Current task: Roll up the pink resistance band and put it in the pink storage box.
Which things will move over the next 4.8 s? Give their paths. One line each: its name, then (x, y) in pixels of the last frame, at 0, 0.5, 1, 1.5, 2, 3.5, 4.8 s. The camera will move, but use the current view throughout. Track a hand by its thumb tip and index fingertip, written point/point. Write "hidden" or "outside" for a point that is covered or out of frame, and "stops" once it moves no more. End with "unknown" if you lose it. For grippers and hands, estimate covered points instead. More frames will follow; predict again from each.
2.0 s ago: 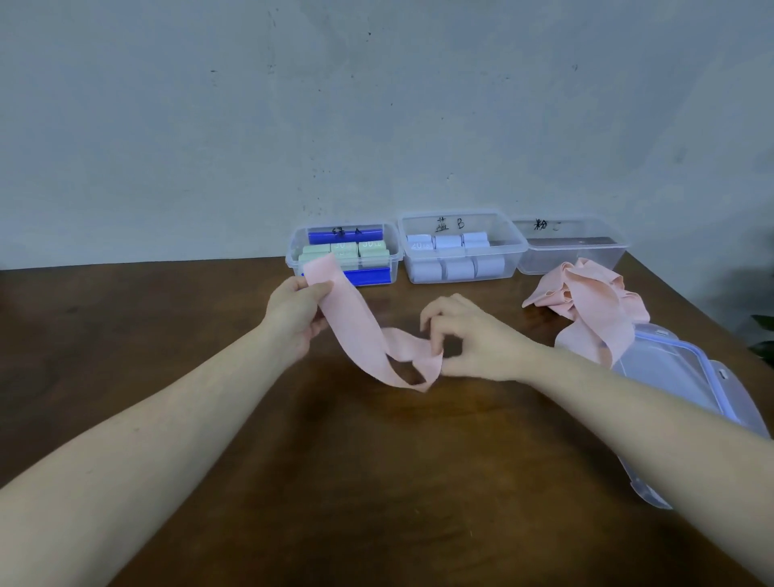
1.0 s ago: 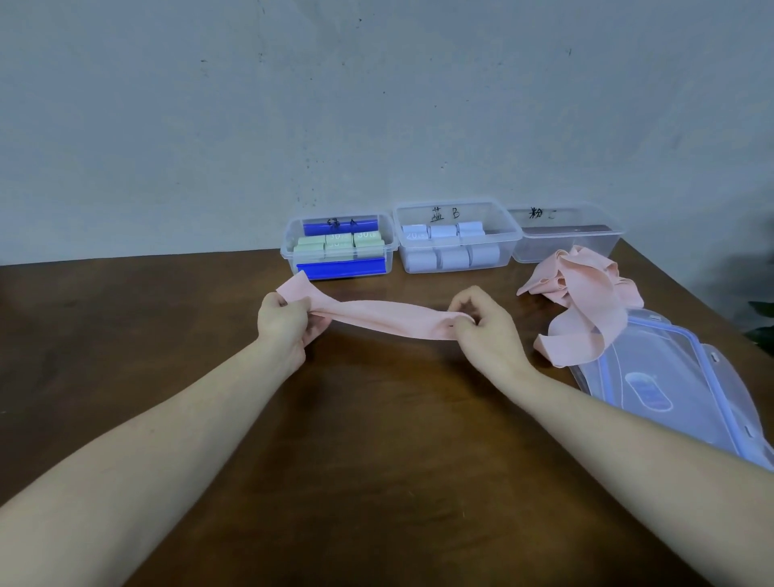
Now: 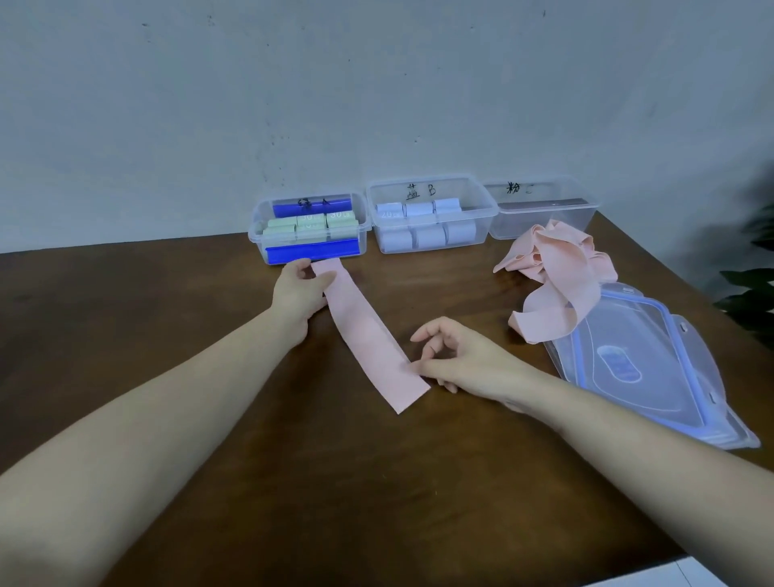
pink resistance band: (369, 338) (366, 330) (375, 349) (374, 348) (372, 340) (363, 322) (357, 307)
left hand: (331, 271)/(307, 260) (410, 397)/(399, 387) (400, 425)/(403, 420) (394, 427)/(398, 416) (393, 415)/(394, 409) (371, 368)/(374, 360) (357, 341)/(363, 329)
right hand: (406, 365)/(410, 344) (421, 401)/(403, 386) (418, 417)/(413, 414) (412, 421)/(397, 412) (404, 405)/(391, 396) (396, 368)/(385, 357) (380, 331)/(366, 323)

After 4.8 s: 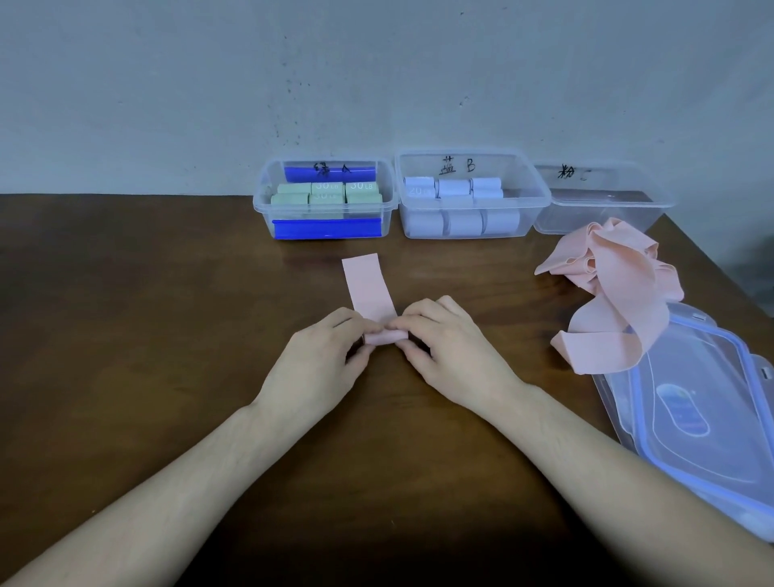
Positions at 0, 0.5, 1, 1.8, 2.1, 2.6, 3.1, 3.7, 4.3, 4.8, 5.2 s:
pink resistance band: (375, 306) (382, 356) (382, 350) (379, 334) (379, 330) (379, 319) (379, 309) (403, 292) (519, 256) (600, 185) (558, 187)
left hand: (371, 347)/(380, 333) (373, 408)/(383, 391) (372, 399)/(379, 383) (367, 368)/(375, 351) (362, 342)/(371, 321) (362, 332)/(373, 308) (359, 326)/(371, 300) (391, 279)/(411, 261) (524, 264)/(525, 198) (613, 186)/(610, 144) (555, 197)/(557, 201)
right hand: (399, 337)/(383, 325) (403, 403)/(381, 381) (399, 390)/(383, 372) (395, 354)/(383, 340) (392, 348)/(384, 332) (392, 329)/(386, 314) (392, 314)/(383, 299) (404, 313)/(408, 292) (537, 265)/(524, 241) (613, 185)/(595, 182) (560, 190)/(555, 190)

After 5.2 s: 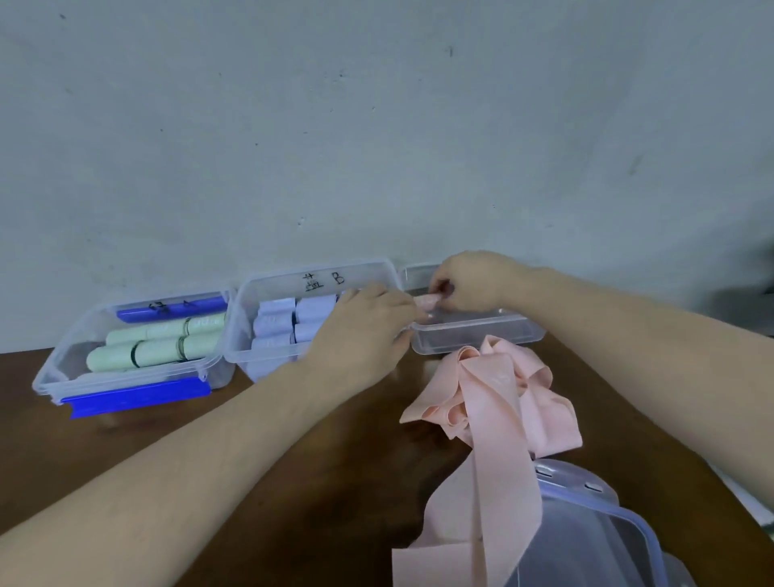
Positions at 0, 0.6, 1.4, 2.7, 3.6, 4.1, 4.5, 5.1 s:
pink resistance band: (499, 474) (499, 474) (482, 467) (201, 469) (263, 475) (269, 510) (264, 511) (262, 528)
left hand: (404, 330)/(419, 325) (405, 333)/(418, 331) (464, 397)/(454, 415) outside (172, 456)/(176, 423) (170, 499)/(171, 449) outside outside
right hand: (432, 302)/(433, 298) (424, 293)/(426, 288) (463, 345)/(488, 333) outside/(30, 566) outside/(177, 567) outside outside outside

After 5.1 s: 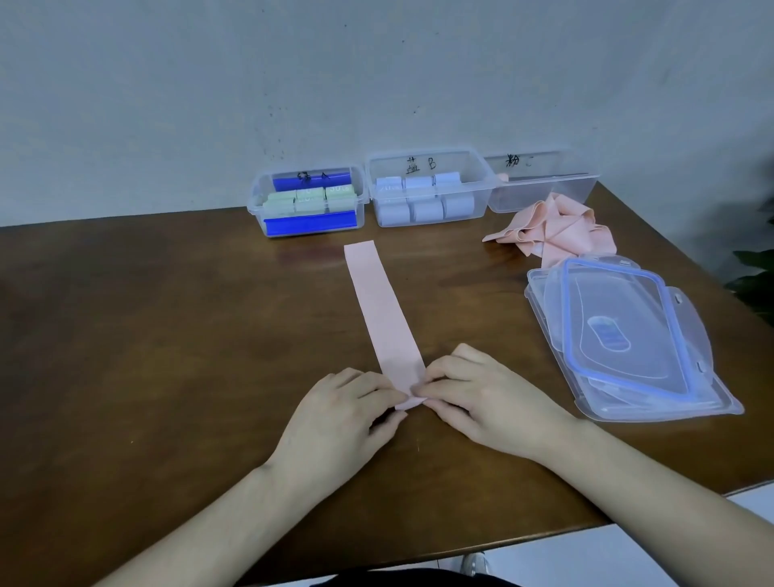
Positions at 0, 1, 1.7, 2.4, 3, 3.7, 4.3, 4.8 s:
pink resistance band: (386, 324) (385, 317) (382, 309) (379, 301) (379, 295) (375, 287) (387, 303) (389, 312)
left hand: (403, 409)/(405, 401) (402, 392)/(408, 392) (401, 384)/(406, 378) (391, 372)/(397, 363) (385, 356)/(391, 347) (377, 338)/(383, 328) (382, 358)/(388, 344) (385, 363)/(392, 351)
right hand: (428, 401)/(412, 391) (425, 393)/(409, 389) (420, 378)/(407, 375) (415, 361)/(400, 352) (416, 354)/(397, 336) (409, 339)/(393, 323) (411, 350)/(393, 332) (412, 368)/(395, 351)

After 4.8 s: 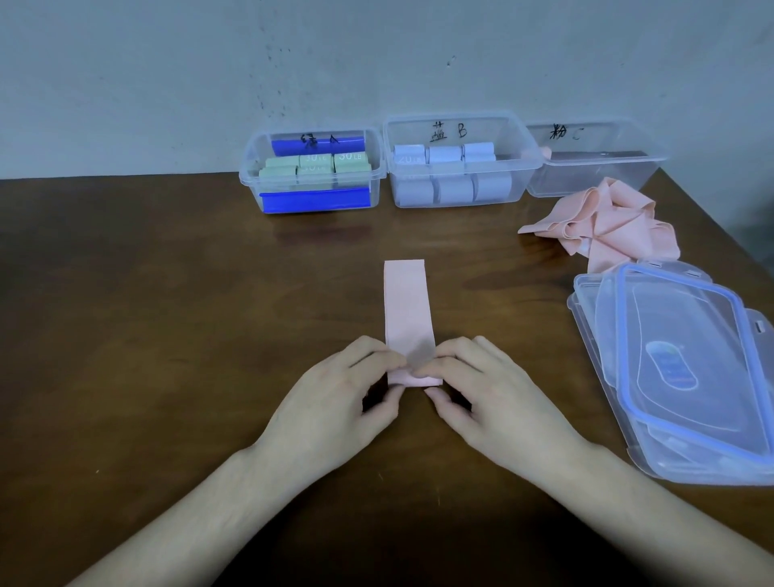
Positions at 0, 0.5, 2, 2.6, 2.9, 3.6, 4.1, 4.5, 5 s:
pink resistance band: (409, 326) (409, 319) (409, 344) (408, 334) (406, 326) (409, 350) (409, 371) (407, 360) (411, 339)
left hand: (402, 392)/(410, 374) (399, 367)/(406, 357) (400, 383)/(405, 365) (397, 372)/(408, 352) (390, 348)/(403, 329) (396, 375)/(405, 351) (396, 384)/(411, 357) (391, 383)/(400, 356) (391, 344)/(406, 302)
right hand: (433, 394)/(413, 373) (432, 379)/(419, 361) (432, 393)/(415, 370) (423, 366)/(412, 350) (422, 354)/(408, 321) (422, 366)/(405, 343) (426, 383)/(417, 366) (428, 381)/(415, 350) (421, 364)/(416, 342)

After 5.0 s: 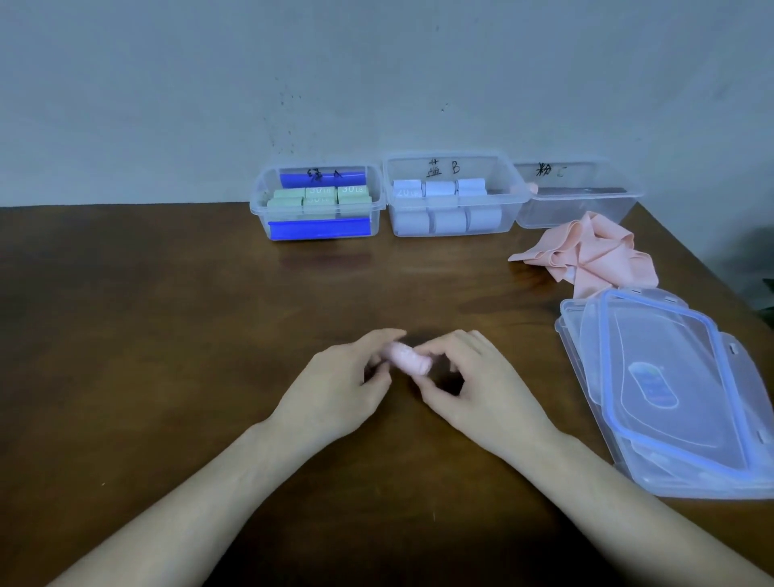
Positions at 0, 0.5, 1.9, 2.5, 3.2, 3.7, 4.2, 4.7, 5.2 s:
pink resistance band: (408, 358) (441, 340) (544, 185) (533, 193) stops
pink resistance band: (548, 247) (548, 247) (548, 247) (548, 247) (548, 247) (545, 256) (469, 281) (361, 348) (352, 367)
left hand: (388, 363)/(403, 323) (458, 343)/(459, 281) (528, 195)/(537, 187) (542, 191)/(530, 203) (569, 203)/(558, 203) (534, 247)/(535, 248) (468, 262)/(473, 258) (350, 284)/(369, 293) (352, 251)/(358, 266)
right hand: (417, 382)/(412, 360) (442, 381)/(460, 353) (556, 188)/(544, 182) (531, 204)/(534, 192) (555, 173)/(548, 174) (572, 218)/(563, 217) (485, 251)/(490, 261) (371, 304)/(350, 317) (346, 323)/(352, 311)

